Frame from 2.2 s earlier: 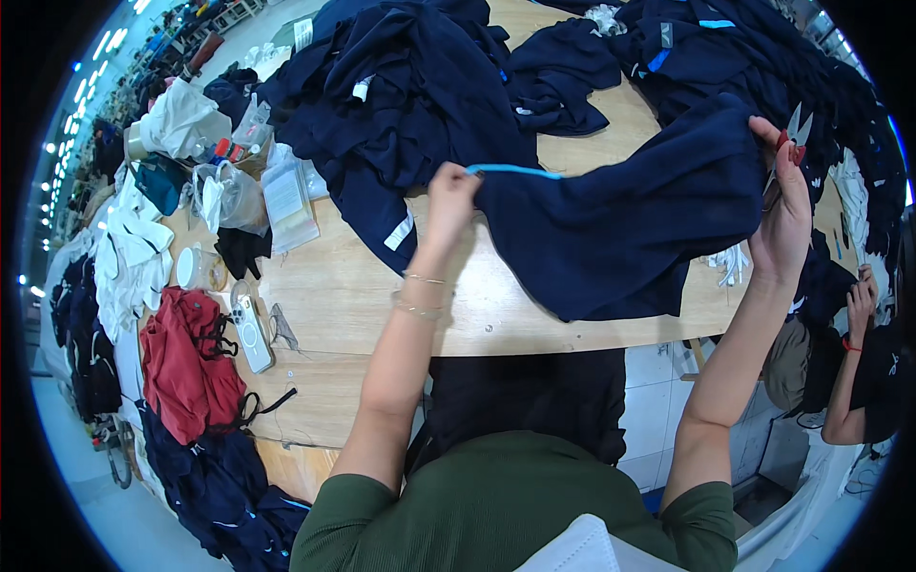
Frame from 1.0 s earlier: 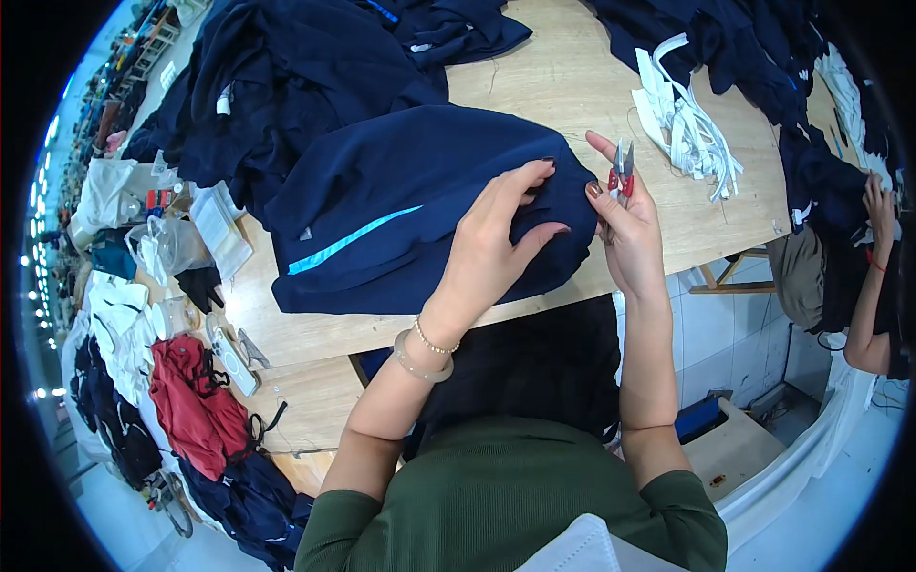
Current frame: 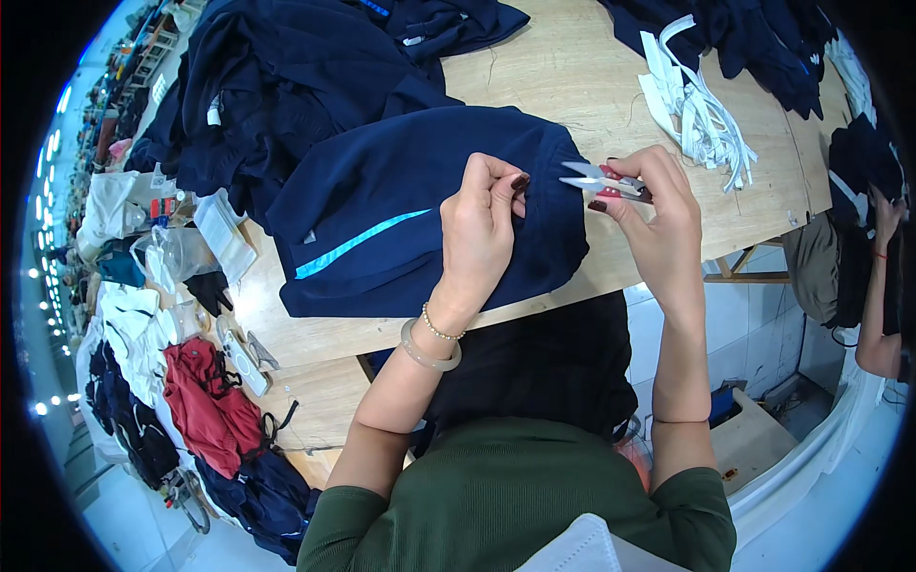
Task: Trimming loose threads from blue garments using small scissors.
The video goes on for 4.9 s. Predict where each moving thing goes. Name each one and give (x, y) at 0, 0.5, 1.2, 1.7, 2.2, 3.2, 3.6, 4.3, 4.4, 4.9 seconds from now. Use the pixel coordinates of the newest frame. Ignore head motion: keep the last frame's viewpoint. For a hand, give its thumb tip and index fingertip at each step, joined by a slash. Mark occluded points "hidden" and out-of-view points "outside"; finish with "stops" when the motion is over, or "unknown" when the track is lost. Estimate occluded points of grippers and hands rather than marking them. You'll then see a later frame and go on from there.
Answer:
navy shorts with light blue stripes: (421, 206) (418, 206) (421, 204) (435, 210) (428, 211) (413, 208) (412, 206) (417, 219) (417, 219) (442, 213)
red-handled thread snips: (604, 182) (570, 183) (600, 184) (622, 201) (616, 190) (596, 177) (588, 187) (641, 151) (614, 156) (542, 165)
left hand: (515, 173)/(514, 180) (514, 171)/(513, 178) (506, 162)/(512, 173) (555, 245)/(538, 235) (526, 226)/(525, 218) (500, 185)/(513, 188) (501, 177)/(512, 180) (607, 333)/(590, 324) (606, 357)/(585, 342) (427, 194)/(429, 186)
right hand: (599, 191)/(617, 177) (575, 191)/(589, 182) (603, 190)/(614, 177) (583, 209)/(598, 224) (571, 197)/(589, 217) (578, 181)/(583, 183) (588, 200)/(609, 182) (617, 164)/(628, 150) (611, 164)/(602, 153) (542, 161)/(529, 161)

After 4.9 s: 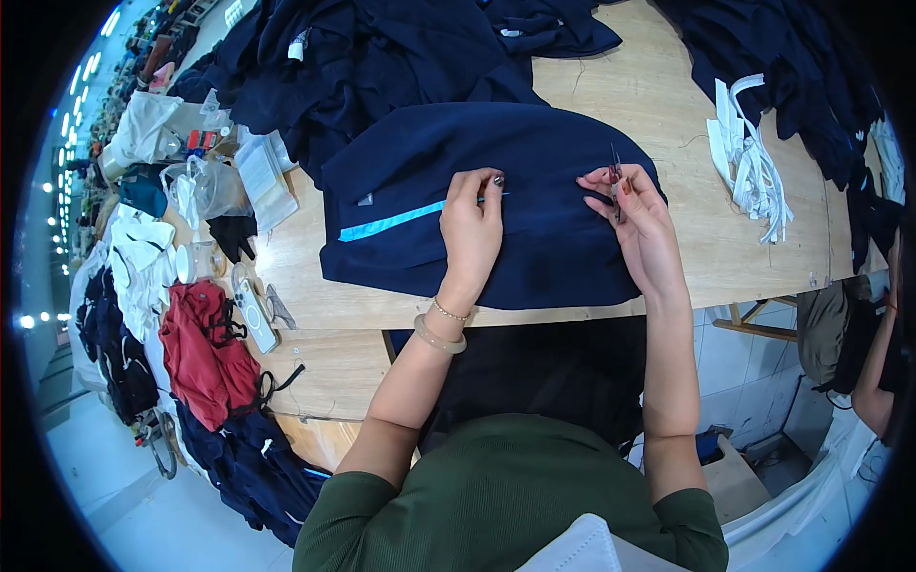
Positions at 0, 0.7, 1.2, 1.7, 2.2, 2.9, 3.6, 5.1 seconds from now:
navy shorts with light blue stripes: (515, 204) (503, 208) (495, 209) (515, 201) (512, 202) (491, 204) (573, 197) (560, 185)
red-handled thread snips: (617, 182) (541, 181) (538, 168) (569, 148) (566, 152) (583, 153) (475, 210) (602, 261)
left hand: (493, 183)/(496, 176) (487, 172)/(493, 175) (452, 161)/(464, 165) (514, 236)/(505, 196) (496, 191)/(489, 191) (362, 249)/(353, 242) (427, 255)/(383, 161) (510, 233)/(521, 221)
right hand: (618, 178)/(606, 175) (543, 187)/(554, 176) (543, 174)/(550, 169) (574, 140)/(559, 143) (573, 143)/(558, 146) (588, 142)/(574, 144) (456, 223)/(446, 199) (586, 255)/(586, 227)

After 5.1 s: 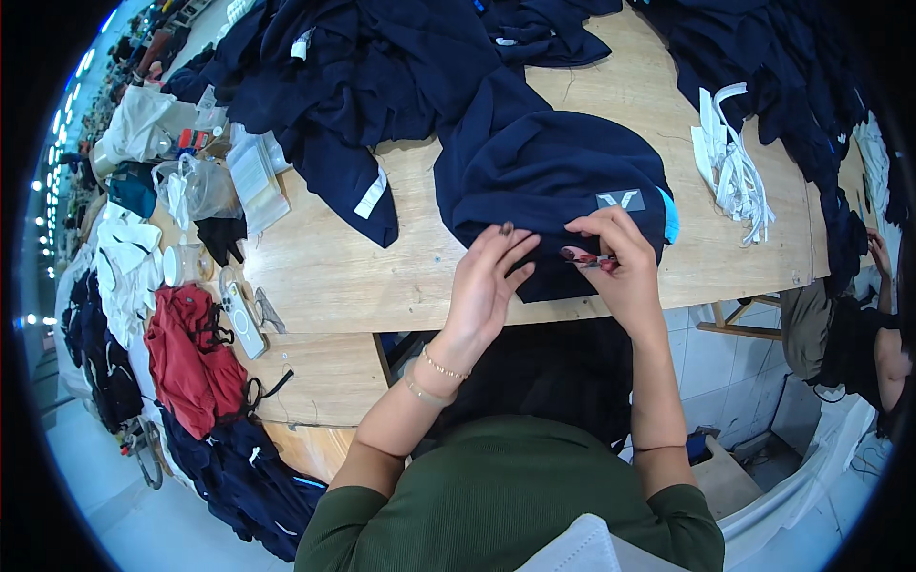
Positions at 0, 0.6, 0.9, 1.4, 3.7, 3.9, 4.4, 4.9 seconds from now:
navy shorts with light blue stripes: (551, 189) (544, 187) (542, 187) (546, 184) (548, 183) (545, 181) (543, 172) (544, 170)
red-handled thread snips: (593, 260) (612, 234) (603, 234) (592, 230) (641, 239) (622, 212) (581, 204) (589, 198)
left hand: (503, 235)/(513, 224) (504, 226)/(516, 229) (506, 226)/(518, 228) (508, 222)/(522, 230) (480, 209)/(508, 210) (484, 206)/(500, 209) (495, 208)/(501, 192) (495, 204)/(503, 194)
right hand: (577, 255)/(577, 228) (594, 237)/(602, 220) (588, 248)/(607, 223) (577, 245)/(603, 218) (600, 233)/(606, 217) (598, 227)/(621, 195) (568, 216)/(600, 201) (571, 209)/(603, 197)

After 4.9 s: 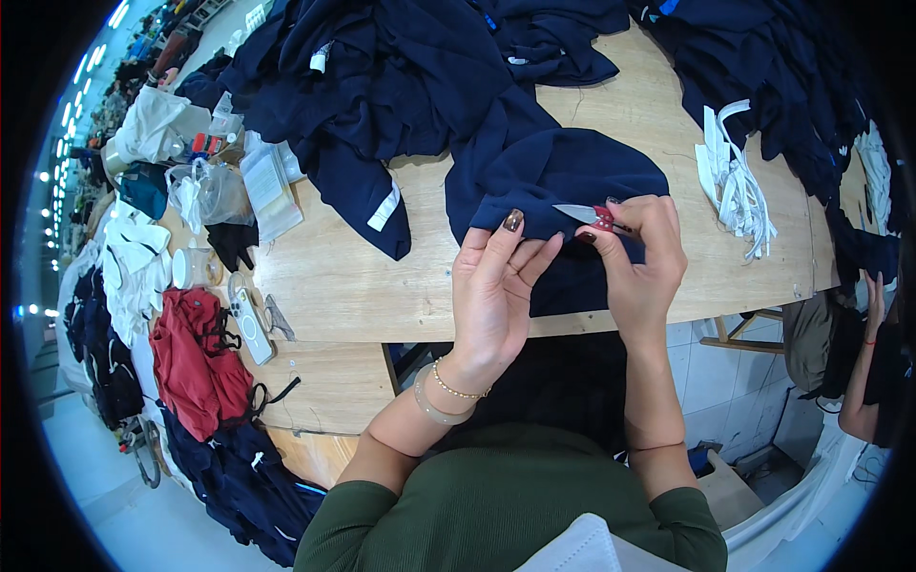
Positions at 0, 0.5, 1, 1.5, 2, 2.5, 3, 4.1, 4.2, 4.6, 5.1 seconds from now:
navy shorts with light blue stripes: (554, 190) (546, 186) (551, 199) (566, 211) (566, 219) (551, 208) (555, 202) (551, 199) stops
red-handled thread snips: (595, 217) (578, 205) (610, 219) (614, 193) (654, 178) (600, 219) (575, 230) (602, 216) (593, 216) (588, 220) (602, 218)
left hand: (506, 222)/(514, 213) (507, 214)/(514, 211) (476, 217)/(499, 215) (515, 207)/(496, 177) (510, 213)/(521, 203) (525, 214)/(529, 188) (534, 217)/(539, 188) (510, 202)/(532, 205) stops
right hand: (579, 227)/(609, 216) (585, 220)/(594, 188) (568, 246)/(591, 198) (588, 200)/(589, 201) (617, 182)/(616, 189) (597, 234)/(605, 202) (576, 247)/(580, 214) (584, 231)/(608, 212) (579, 232)/(605, 213) (578, 230)/(604, 215) (588, 232)/(615, 215)

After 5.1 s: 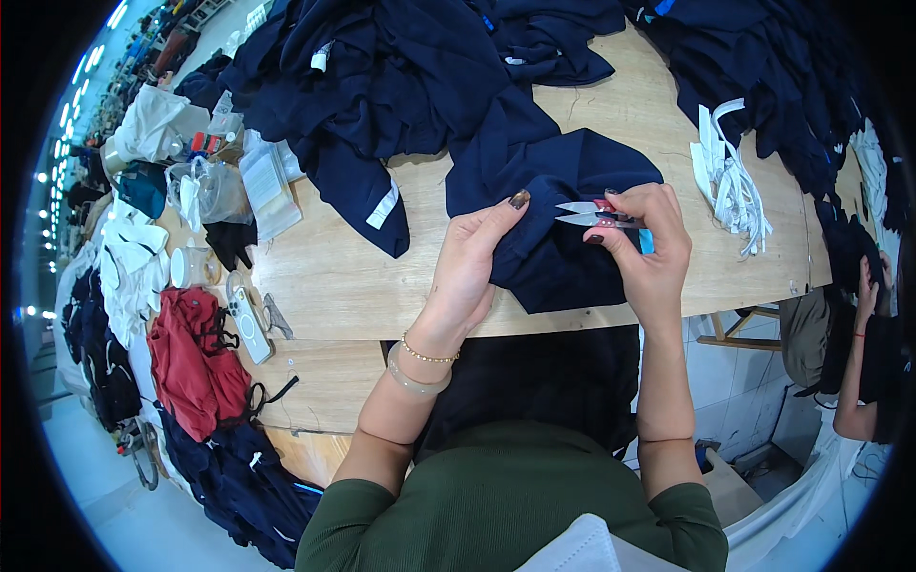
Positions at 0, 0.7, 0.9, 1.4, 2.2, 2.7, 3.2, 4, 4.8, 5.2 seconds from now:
navy shorts with light blue stripes: (545, 196) (552, 211) (551, 211) (555, 208) (565, 211) (568, 209) (526, 203) (541, 174) (538, 221) (542, 215)
red-handled thread snips: (600, 213) (700, 242) (629, 279) (709, 212) (738, 218) (730, 207) (713, 241) (779, 181) (666, 311) (723, 210)
left hand: (513, 203)/(537, 203) (430, 171)/(448, 162) (441, 173)/(461, 166) (433, 176)/(457, 171) (395, 177)/(412, 167) (403, 180)/(421, 166) (307, 147)/(312, 124) outside (345, 291)/(346, 291) (326, 197)/(332, 203)
right hand: (586, 227)/(612, 211) (671, 224)/(676, 244) (609, 265)/(617, 242) (678, 202)/(671, 191) (717, 219)/(720, 193) (702, 202)/(702, 178) (697, 235)/(699, 228) (755, 169)/(751, 153) (655, 324)/(659, 310) (702, 209)/(702, 207)

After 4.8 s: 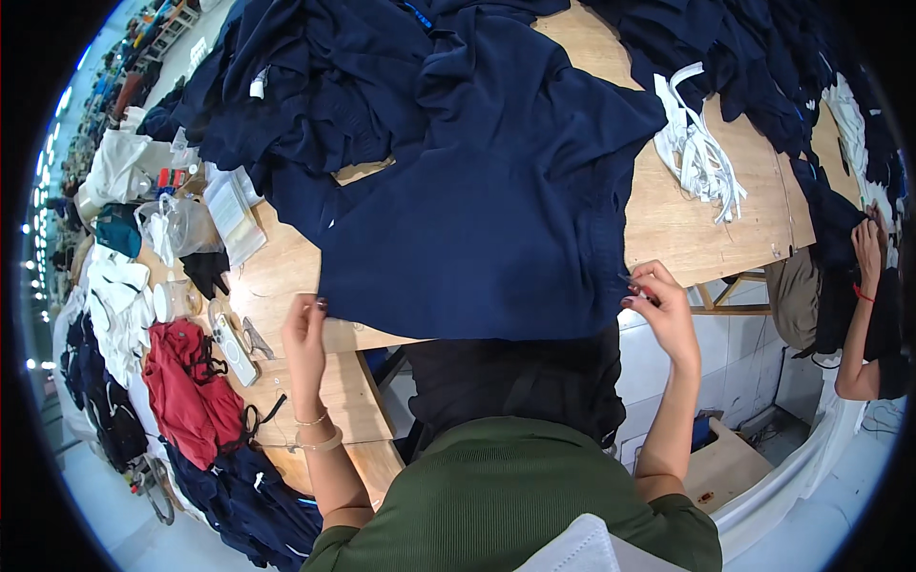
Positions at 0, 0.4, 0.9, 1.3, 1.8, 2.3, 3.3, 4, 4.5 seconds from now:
navy shorts with light blue stripes: (494, 214) (496, 208) (510, 203) (501, 204) (531, 212) (524, 211) (512, 211) (481, 207) (474, 210)
red-handled thread snips: (640, 290) (690, 180) (678, 175) (675, 176) (584, 150) (583, 151) (546, 189) (563, 176) (589, 157)
left hand: (315, 307)/(316, 306) (287, 217)/(294, 222) (306, 202)/(314, 199) (331, 215)/(316, 192) (518, 209)/(523, 193) (515, 198)/(517, 193) (511, 188)/(512, 187) (388, 178)/(408, 182) (347, 227)/(350, 221)
right hand: (630, 304)/(632, 290) (666, 181)/(667, 180) (653, 175)/(654, 180) (659, 174)/(657, 177) (576, 156)/(565, 164) (575, 160)/(565, 166) (547, 194)/(556, 187) (560, 182)/(565, 172) (583, 162)/(581, 162)

